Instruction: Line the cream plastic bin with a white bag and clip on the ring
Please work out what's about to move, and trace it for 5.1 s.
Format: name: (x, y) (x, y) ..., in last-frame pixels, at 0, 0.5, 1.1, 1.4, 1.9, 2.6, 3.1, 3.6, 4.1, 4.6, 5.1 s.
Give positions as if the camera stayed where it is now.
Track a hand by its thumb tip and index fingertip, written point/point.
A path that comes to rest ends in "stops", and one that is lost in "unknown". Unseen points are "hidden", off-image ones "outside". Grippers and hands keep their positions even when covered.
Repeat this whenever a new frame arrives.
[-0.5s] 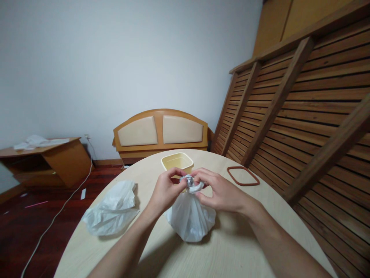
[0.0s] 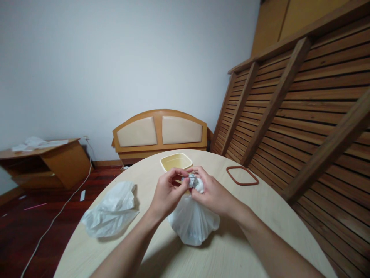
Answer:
knotted white trash bag: (194, 217) (194, 216) (207, 210) (224, 200) (223, 202) (238, 206) (251, 199) (257, 192) (264, 191) (260, 192) (260, 192)
cream plastic bin: (177, 165) (177, 165) (177, 165) (177, 165) (182, 173) (182, 174) (183, 174) (183, 175) (182, 175) (189, 181) (187, 180)
left hand: (190, 178)/(188, 176) (180, 167)/(173, 167) (175, 166)/(177, 167) (178, 177)/(181, 170) (173, 175)/(179, 172) (173, 176)/(179, 173) (176, 175)/(179, 174) (177, 174)/(179, 174) (177, 175)/(179, 175) (183, 181)/(186, 182) (182, 178)/(185, 179)
right hand: (191, 189)/(186, 177) (188, 198)/(185, 193) (201, 189)/(191, 177) (214, 176)/(208, 166) (211, 207)/(207, 173) (230, 208)/(223, 187) (240, 206)/(228, 189) (243, 204)/(228, 184) (229, 190)/(221, 177) (198, 180)/(195, 165) (195, 183)/(203, 164)

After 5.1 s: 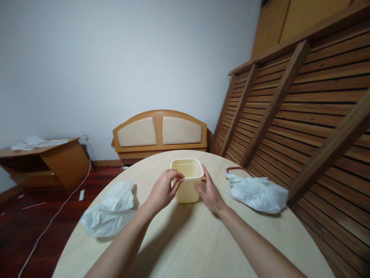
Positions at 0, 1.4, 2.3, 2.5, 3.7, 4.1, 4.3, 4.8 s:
cream plastic bin: (187, 181) (187, 178) (182, 175) stops
empty white plastic bag: (110, 210) (110, 210) (149, 208) (153, 208) (156, 216) (158, 214) (161, 215) (162, 214)
left hand: (182, 179)/(185, 180) (157, 192)/(154, 176) (166, 212)/(167, 202) (172, 218)/(173, 205) (166, 220)/(172, 211) (162, 210)/(164, 195) (158, 207)/(162, 196) (160, 196)/(160, 202)
right hand: (195, 184)/(203, 165) (190, 194)/(196, 173) (195, 188)/(199, 185) (184, 209)/(182, 204) (172, 222)/(175, 214) (184, 198)/(181, 198) (188, 193)/(186, 194) (190, 182)/(186, 183)

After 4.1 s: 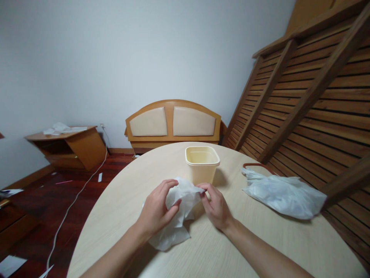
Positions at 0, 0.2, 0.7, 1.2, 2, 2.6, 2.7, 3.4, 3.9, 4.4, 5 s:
empty white plastic bag: (175, 209) (177, 210) (181, 210) (180, 217) (203, 211) (212, 214) (212, 213) (222, 208) (211, 208) (204, 210) (214, 225)
left hand: (176, 202)/(179, 186) (172, 198)/(176, 187) (175, 187)/(174, 193) (176, 192)/(178, 194) (172, 188)/(173, 189) (180, 197)/(177, 183) (180, 196)/(180, 187) (183, 209)/(184, 194) (171, 186)/(169, 189) (159, 182)/(159, 175) (185, 218)/(192, 202)
right hand: (201, 192)/(197, 192) (205, 187)/(202, 187) (209, 176)/(204, 176) (190, 194)/(188, 191) (217, 176)/(213, 165) (225, 161)/(218, 162) (226, 160)/(220, 161) (238, 153)/(232, 154) (241, 152)/(238, 148) (239, 163)/(233, 164) (230, 193)/(220, 179)

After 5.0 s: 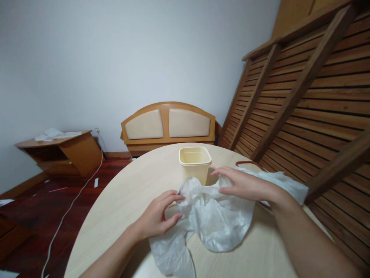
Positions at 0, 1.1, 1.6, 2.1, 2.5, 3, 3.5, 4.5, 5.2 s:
cream plastic bin: (195, 164) (195, 164) (195, 164) (195, 164) (195, 164) (195, 164) (195, 164) (200, 156) (214, 173)
empty white plastic bag: (202, 216) (210, 207) (200, 200) (193, 206) (197, 205) (198, 204) (206, 196) (238, 158) (248, 145)
left hand: (179, 214)/(185, 199) (160, 210)/(175, 198) (157, 201)/(170, 199) (174, 217)/(175, 219) (169, 212)/(175, 188) (164, 209)/(173, 197) (175, 209)/(177, 180) (189, 164)/(192, 164) (197, 173)/(196, 174)
right hand: (218, 188)/(210, 176) (234, 180)/(226, 184) (228, 195)/(220, 199) (200, 221)/(190, 188) (215, 222)/(203, 197) (203, 214)/(190, 192) (215, 197)/(193, 184) (242, 145)/(238, 145) (259, 134)/(258, 130)

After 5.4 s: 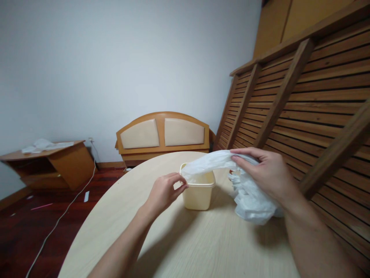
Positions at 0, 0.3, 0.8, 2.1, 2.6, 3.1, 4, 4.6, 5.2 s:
cream plastic bin: (197, 187) (200, 189) (204, 197) (190, 196) (189, 188) (191, 185) (195, 191) stops
empty white plastic bag: (228, 164) (227, 178) (225, 203) (207, 209) (209, 204) (203, 191) (198, 188) (196, 188) (196, 190)
left hand: (187, 185)/(186, 186) (190, 188)/(188, 189) (197, 190)/(197, 179) (184, 177)/(185, 178) (201, 224)/(208, 211) (193, 191)/(192, 191) (181, 173)/(181, 173) (189, 181)/(184, 163) (179, 175)/(182, 175)
right hand: (232, 156)/(229, 151) (222, 166)/(216, 162) (203, 181)/(195, 174) (203, 179)/(200, 181) (204, 178)/(201, 179) (208, 169)/(206, 171) (211, 179)/(204, 166) (212, 168)/(202, 164) (211, 166)/(205, 168)

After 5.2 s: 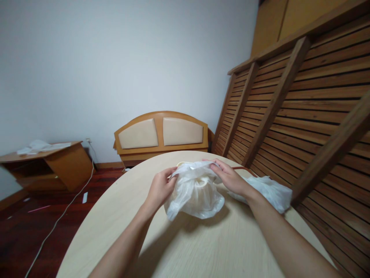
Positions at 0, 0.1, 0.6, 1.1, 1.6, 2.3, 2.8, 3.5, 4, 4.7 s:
empty white plastic bag: (195, 189) (195, 191) (198, 196) (197, 202) (196, 206) (204, 210) (205, 196) (194, 191) (192, 192) (193, 194)
left hand: (178, 174)/(181, 174) (179, 174)/(181, 175) (178, 172)/(177, 177) (175, 169)/(173, 175) (171, 188)/(168, 192) (197, 208)/(200, 197) (191, 196)/(188, 196) (185, 180)/(184, 179) (169, 174)/(170, 171) (168, 171)/(168, 162)
right hand: (209, 164)/(204, 167) (209, 164)/(205, 168) (212, 163)/(213, 168) (211, 163)/(210, 170) (211, 167)/(209, 167) (216, 177)/(215, 175) (219, 166)/(218, 161) (198, 192)/(198, 182) (199, 189)/(202, 191) (206, 175)/(208, 179)

